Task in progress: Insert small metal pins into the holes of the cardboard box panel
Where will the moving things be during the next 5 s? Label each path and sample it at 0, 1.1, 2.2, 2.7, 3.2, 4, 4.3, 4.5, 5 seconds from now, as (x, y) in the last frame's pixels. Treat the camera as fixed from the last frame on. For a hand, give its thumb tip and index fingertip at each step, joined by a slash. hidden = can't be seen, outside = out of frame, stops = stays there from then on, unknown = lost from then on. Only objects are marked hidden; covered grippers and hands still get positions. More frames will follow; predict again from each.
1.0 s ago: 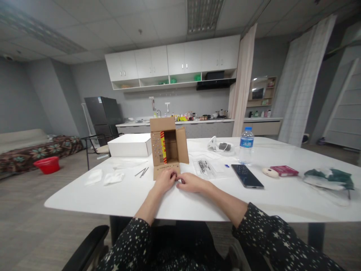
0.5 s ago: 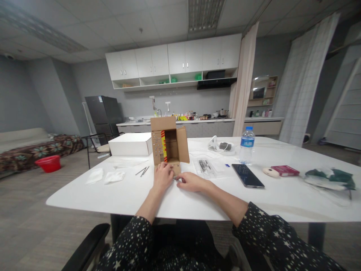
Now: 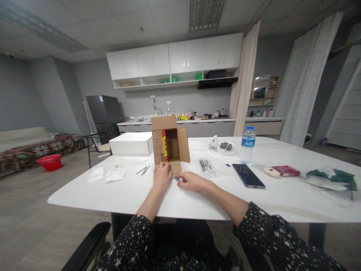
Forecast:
left hand: (169, 171)/(170, 167) (174, 171)/(176, 165) (173, 165)/(173, 165) (173, 161)/(173, 162) (175, 165)/(176, 163) (174, 174)/(177, 174) (174, 175)/(176, 175) stops

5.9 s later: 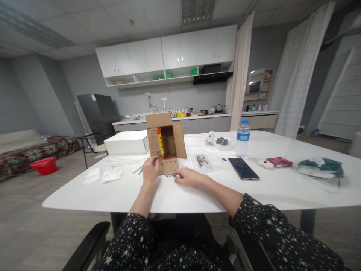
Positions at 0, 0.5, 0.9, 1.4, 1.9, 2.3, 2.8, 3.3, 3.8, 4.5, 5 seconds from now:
left hand: (158, 160)/(159, 158) (152, 160)/(153, 158) (152, 160)/(153, 158) (155, 161)/(156, 159) (157, 163)/(158, 162) (167, 169)/(169, 170) (173, 174)/(172, 174) (171, 174)/(173, 174) (171, 173)/(172, 174) (163, 164)/(165, 163) (155, 159)/(156, 158)

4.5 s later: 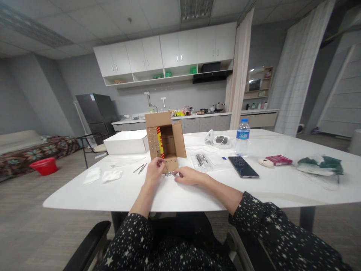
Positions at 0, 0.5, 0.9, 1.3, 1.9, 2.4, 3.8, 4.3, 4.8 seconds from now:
left hand: (163, 163)/(165, 162) (155, 158)/(156, 157) (153, 159)/(154, 158) (152, 158)/(154, 157) (153, 159)/(154, 158) (153, 159)/(154, 158) (160, 162)/(161, 161) (169, 170)/(170, 171) (172, 173)/(172, 173)

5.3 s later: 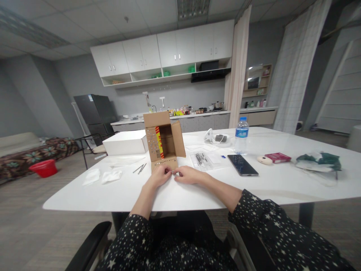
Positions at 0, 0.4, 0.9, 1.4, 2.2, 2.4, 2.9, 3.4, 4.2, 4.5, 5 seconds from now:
left hand: (171, 172)/(172, 173) (173, 172)/(172, 174) (172, 170)/(171, 172) (168, 164)/(168, 166) (163, 163)/(165, 162) stops

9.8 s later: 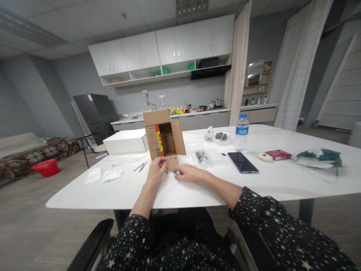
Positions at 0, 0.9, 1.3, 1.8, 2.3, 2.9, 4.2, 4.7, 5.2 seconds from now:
thin metal pin: (166, 161) (167, 162) (167, 163) (168, 163) (168, 163) (169, 164) (171, 166) stops

